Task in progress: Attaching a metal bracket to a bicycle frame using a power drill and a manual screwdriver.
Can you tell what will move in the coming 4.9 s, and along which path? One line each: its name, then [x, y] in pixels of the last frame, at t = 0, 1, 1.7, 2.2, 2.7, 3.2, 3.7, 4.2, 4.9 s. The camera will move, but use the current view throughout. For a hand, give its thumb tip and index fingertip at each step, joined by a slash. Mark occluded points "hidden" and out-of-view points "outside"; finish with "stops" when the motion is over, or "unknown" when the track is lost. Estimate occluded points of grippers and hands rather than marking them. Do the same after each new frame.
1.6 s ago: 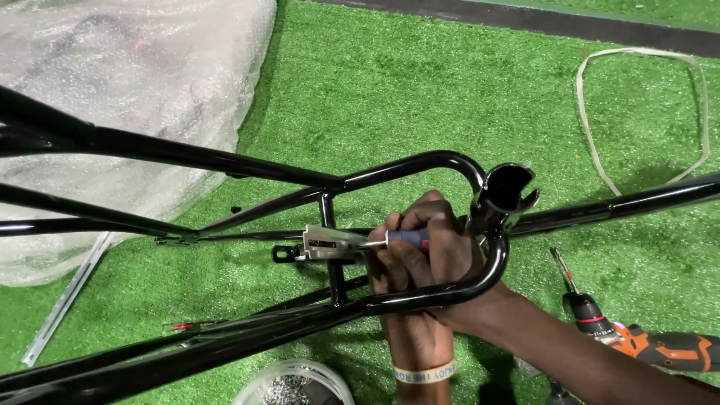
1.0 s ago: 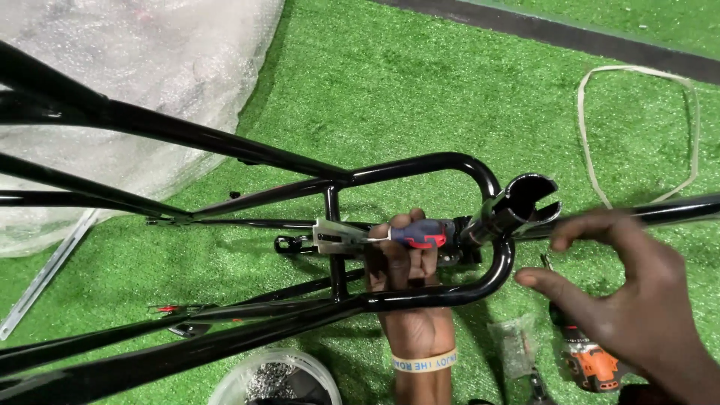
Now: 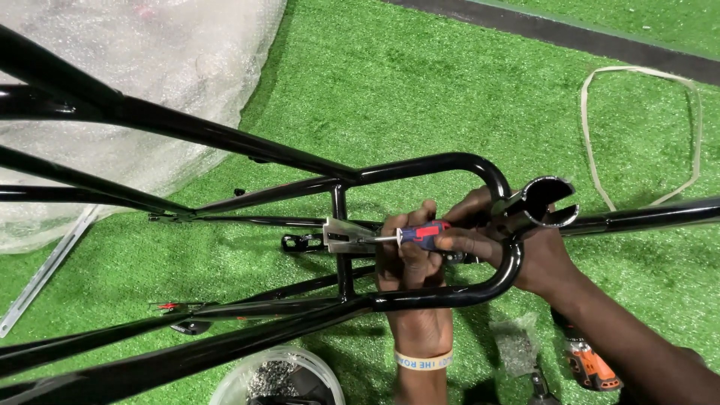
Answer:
blue and red screwdriver: [416, 235] [435, 238] [431, 241] [433, 239] [440, 247] [425, 238] [439, 245] [437, 261] [414, 246]
left hand: [410, 247]/[404, 215] [426, 249]/[418, 230] [434, 256]/[424, 228] [435, 250]/[422, 224] [442, 260]/[438, 222] [429, 249]/[425, 228] [436, 244]/[432, 233] [425, 255]/[430, 232] [275, 133]/[318, 147]
right hand: [445, 245]/[449, 223] [462, 258]/[459, 224] [458, 256]/[464, 230] [458, 247]/[461, 228] [468, 268]/[478, 241] [452, 257]/[458, 240] [485, 337]/[501, 301] [450, 283]/[469, 219] [419, 239]/[411, 231]

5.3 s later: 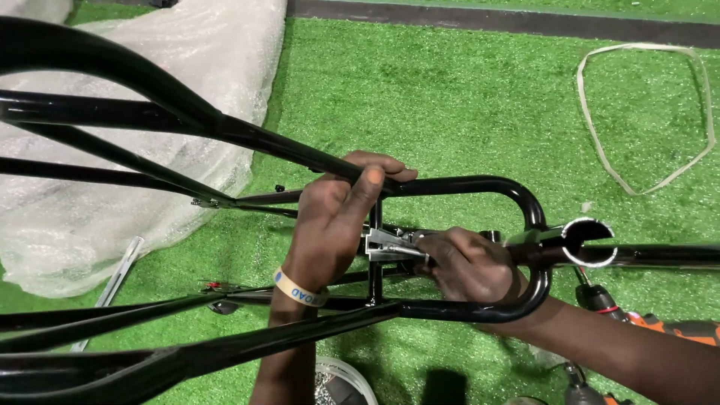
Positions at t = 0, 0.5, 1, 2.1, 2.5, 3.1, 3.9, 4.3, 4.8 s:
blue and red screwdriver: [428, 256] [437, 261] [437, 261] [437, 253] [442, 255] [443, 251] stops
left hand: [379, 168]/[405, 172] [383, 174]/[402, 175] [393, 179]/[406, 177] [395, 180]/[408, 178] [397, 177]/[408, 177] [399, 176]/[408, 174] [405, 174]/[410, 166] [351, 257]/[330, 277] [430, 284]/[427, 251]
right hand: [485, 255]/[449, 259] [432, 258]/[423, 241] [421, 259]/[413, 251] [427, 258]/[447, 248] [424, 260]/[431, 255] [450, 255]/[435, 241] [437, 251]/[438, 250] [456, 237]/[448, 245] [461, 240]/[445, 238]

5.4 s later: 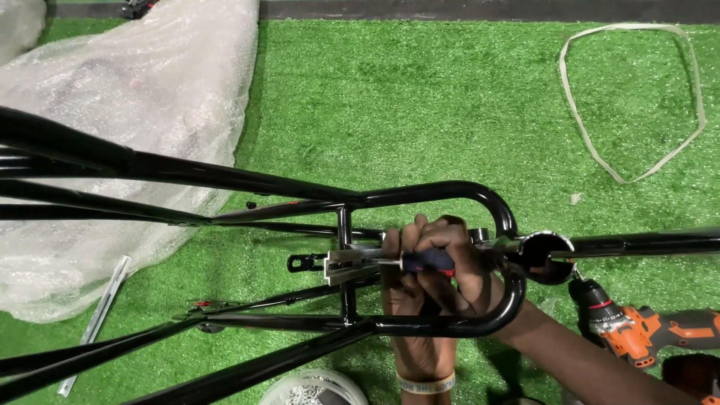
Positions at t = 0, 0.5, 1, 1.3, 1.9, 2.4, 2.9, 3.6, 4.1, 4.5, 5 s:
blue and red screwdriver: [419, 261] [407, 254] [402, 246] [407, 263] [400, 260] [398, 256] [393, 257] [393, 255] [394, 261] stops
black bicycle frame: [347, 266] [347, 266] [347, 266] [347, 266] [347, 266] [330, 251] stops
left hand: [405, 274]/[402, 255] [395, 262]/[389, 239] [397, 273]/[383, 228] [405, 273]/[393, 252] [345, 361]/[348, 347] [267, 213]/[283, 201] [265, 191]/[306, 197] [273, 192]/[304, 195] [274, 194]/[305, 195] [275, 198]/[304, 200] [278, 197]/[305, 205]
right hand: [422, 264]/[421, 248] [403, 258]/[408, 249] [403, 256]/[409, 249] [423, 298]/[426, 286] [403, 265]/[405, 255] [395, 260]/[401, 251] [397, 244]/[398, 270] [380, 270]/[383, 249] [382, 269]/[393, 256] [374, 272]/[380, 248] [376, 271]/[389, 256]

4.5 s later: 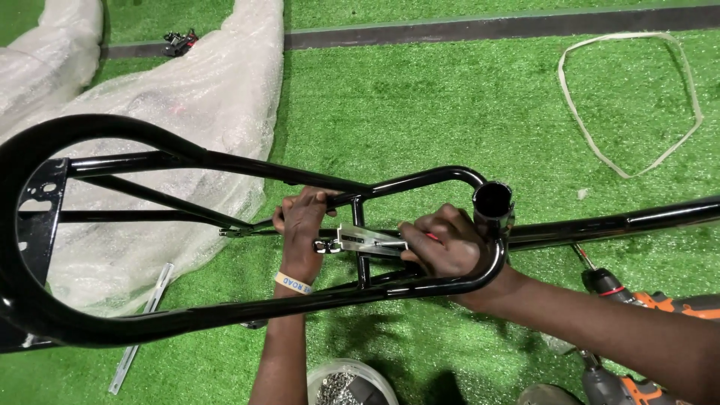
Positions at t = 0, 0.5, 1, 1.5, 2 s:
right hand: [401, 251]/[405, 230] [404, 247]/[413, 237] [402, 250]/[404, 233] [405, 250]/[407, 241] [409, 232]/[413, 234]

